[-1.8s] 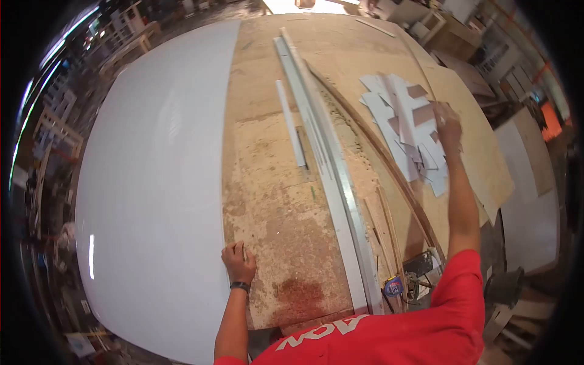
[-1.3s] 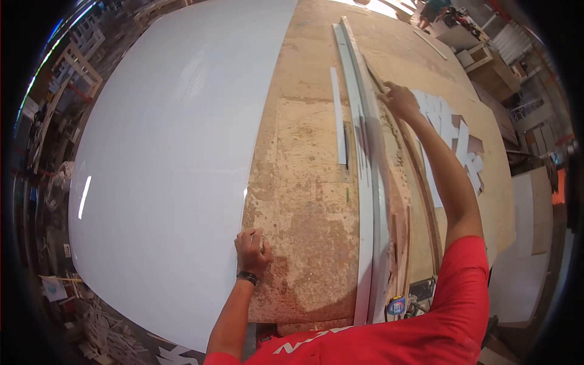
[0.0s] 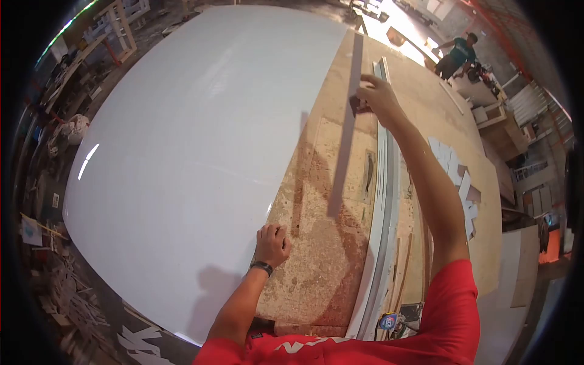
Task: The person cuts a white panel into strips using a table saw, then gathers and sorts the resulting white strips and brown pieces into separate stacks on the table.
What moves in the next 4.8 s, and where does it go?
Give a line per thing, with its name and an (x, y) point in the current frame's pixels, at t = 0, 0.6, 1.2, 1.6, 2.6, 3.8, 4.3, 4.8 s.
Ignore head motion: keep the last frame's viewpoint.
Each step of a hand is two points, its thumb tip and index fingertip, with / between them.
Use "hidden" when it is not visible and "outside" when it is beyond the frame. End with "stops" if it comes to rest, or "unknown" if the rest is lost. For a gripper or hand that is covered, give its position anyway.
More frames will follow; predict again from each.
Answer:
narrow white laminate strip with brown back: (347, 128) (313, 314) outside hidden hidden hidden hidden hidden
left hand: (286, 239)/(286, 228) (297, 343)/(305, 340) outside outside outside outside outside outside
right hand: (356, 92)/(357, 80) (319, 312)/(318, 306) outside outside (338, 311)/(333, 305) outside outside outside

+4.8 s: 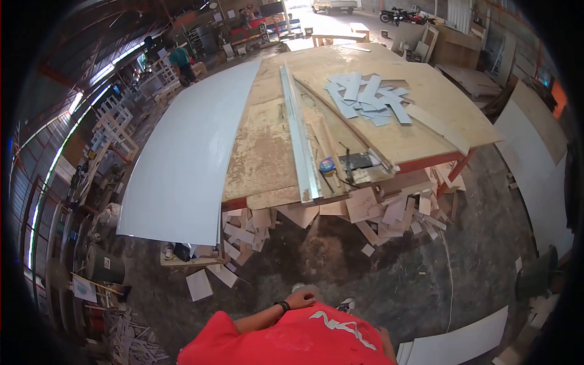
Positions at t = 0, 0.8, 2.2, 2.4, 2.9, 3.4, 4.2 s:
pale plywood plank: (438, 128) (438, 128) (438, 128) (438, 128) (438, 128) (435, 125) (475, 124)
left hand: (315, 301)/(314, 297) (358, 268)/(350, 273) (526, 95)/(533, 89) (510, 88)/(521, 80) (415, 121)/(420, 119) (419, 150)/(418, 152) (402, 140)/(399, 142)
right hand: (377, 328)/(376, 330) (414, 303)/(416, 308) (458, 235)/(459, 235) (457, 239)/(459, 240) (456, 217)/(458, 221) (455, 148)/(457, 131) (471, 134)/(479, 129)

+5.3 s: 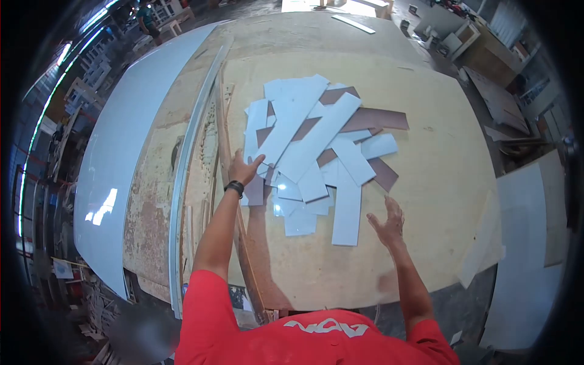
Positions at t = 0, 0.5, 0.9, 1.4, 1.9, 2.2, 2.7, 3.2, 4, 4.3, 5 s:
white laminate strip: (294, 119) (295, 115) (315, 129) (345, 179) (343, 195) (334, 209) (340, 224) (408, 232) (425, 245) stops
white laminate strip: (319, 137) (319, 137) (319, 137) (319, 137) (368, 202) (363, 206) (347, 226) (410, 237) (427, 245) stops
white laminate strip with brown back: hidden hidden hidden hidden hidden hidden (388, 250) (388, 250) (371, 254) (316, 250) (312, 285)
white laminate strip: hidden hidden hidden hidden hidden hidden hidden hidden (380, 225) (370, 204) (330, 230)
left hand: (262, 156)/(239, 149) (284, 143)/(253, 133) (299, 158)/(266, 141) (326, 213)/(292, 188) (331, 239)/(318, 230) (327, 253)/(322, 246) (334, 277)/(335, 264) (373, 309)/(380, 290) (349, 285)/(351, 276) (319, 281)/(317, 269) (332, 294)/(329, 274)
right hand: (369, 217)/(387, 197) (346, 145)/(369, 134) (347, 157)/(365, 154) (377, 209)/(389, 207) (363, 224)/(372, 230) (364, 229)/(383, 223) (351, 252)/(363, 241) (393, 273)/(417, 256) (381, 249)/(399, 236) (376, 247)/(385, 242) (328, 280)/(332, 270)

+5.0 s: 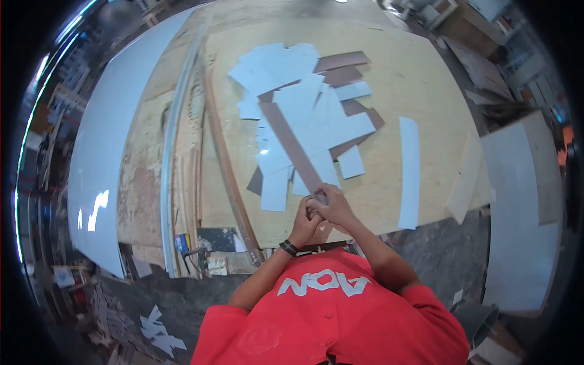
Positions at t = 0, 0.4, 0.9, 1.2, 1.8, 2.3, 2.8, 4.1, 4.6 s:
white laminate strip with brown back: (292, 151) (341, 168) (413, 152) (406, 169) (406, 169) (406, 169) hidden hidden hidden
white laminate strip: (310, 146) (325, 169) (415, 154) (410, 171) (410, 171) hidden hidden hidden hidden
white laminate strip: (336, 135) (336, 135) (336, 135) (326, 139) (280, 142) (391, 153) (419, 169) stops
white laminate strip: hidden hidden (302, 110) (302, 110) (302, 110) (302, 110) (298, 121) (307, 153) (392, 153)
white laminate strip: hidden hidden hidden hidden (316, 143) (316, 143) (316, 143) (318, 154) (397, 154)
left hand: (322, 216)/(316, 197) (325, 194)/(326, 187) (322, 173)/(314, 156) (290, 167)/(276, 141) (285, 195)/(260, 186) (349, 221)/(329, 186) (291, 168)/(270, 155) (310, 198)/(305, 188) (298, 183)/(291, 171)
right hand: (316, 200)/(318, 191) (345, 218)/(348, 204) (400, 208)/(428, 190) (362, 189)/(376, 170) (325, 205)/(332, 188) (379, 191)/(392, 176) (346, 179)/(360, 163) (335, 192)/(332, 192) (408, 205)/(409, 197)

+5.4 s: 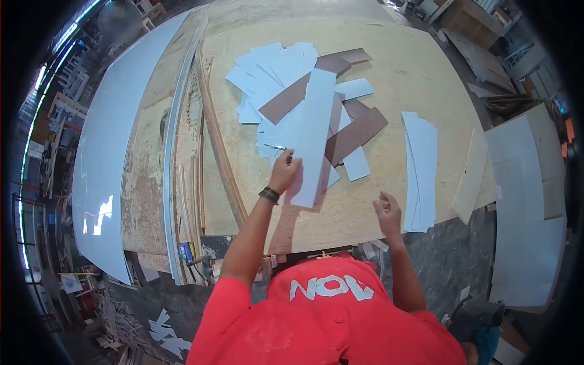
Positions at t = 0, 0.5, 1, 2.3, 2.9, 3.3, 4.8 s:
white laminate strip with brown back: (313, 137) (325, 145) (420, 161) (423, 172) (423, 172) hidden hidden
white laminate strip with brown back: (353, 137) (353, 137) (353, 137) (326, 169) (343, 180) (422, 165) (424, 170)
white laminate strip with brown back: (294, 95) (294, 95) (294, 95) (294, 95) (294, 95) (294, 95) (320, 156)
white laminate strip: hidden hidden (339, 132) (339, 132) (339, 132) (339, 132) (320, 156)
left hand: (298, 158)/(296, 154) (313, 186)/(309, 177) (316, 178)/(302, 164) (300, 208)/(327, 215) (322, 212)/(345, 213) (298, 163)/(294, 157) (321, 209)/(337, 208)
right hand: (375, 202)/(382, 192) (325, 192)/(336, 183) (428, 204)/(434, 198) (350, 224)/(350, 221) (360, 231)/(359, 216) (436, 211)/(440, 205) (332, 208)/(338, 193)

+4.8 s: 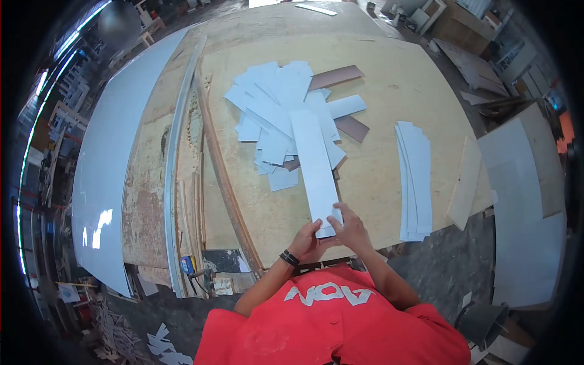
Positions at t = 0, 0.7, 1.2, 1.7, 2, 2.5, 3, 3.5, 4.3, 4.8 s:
white laminate strip with brown back: (316, 172) (417, 176) (417, 176) hidden hidden hidden hidden hidden hidden hidden
white laminate strip: (316, 172) (416, 179) hidden hidden hidden hidden hidden hidden hidden hidden
white laminate strip: hidden hidden hidden (297, 160) (304, 175) (440, 138) (418, 164) (418, 164) hidden hidden
white laminate strip: hidden hidden hidden (330, 134) (330, 134) (330, 134) (320, 122) (294, 99) (377, 115) (416, 164)
left hand: (318, 222)/(333, 221) (303, 210)/(305, 207) (285, 158)/(264, 151) (305, 218)/(305, 215) (329, 242)/(334, 231) (312, 228)/(314, 220) (296, 222)/(297, 217) (278, 218)/(279, 213) (278, 224)/(279, 221) (278, 223)/(279, 219)
right hand: (328, 221)/(334, 207) (440, 207)/(446, 202) (323, 166)/(327, 140) (309, 211)/(321, 186) (336, 220)/(338, 207) (429, 208)/(443, 191) (335, 160)/(345, 137) (308, 128)/(316, 108) (403, 162)/(406, 148) (388, 170)/(402, 156)

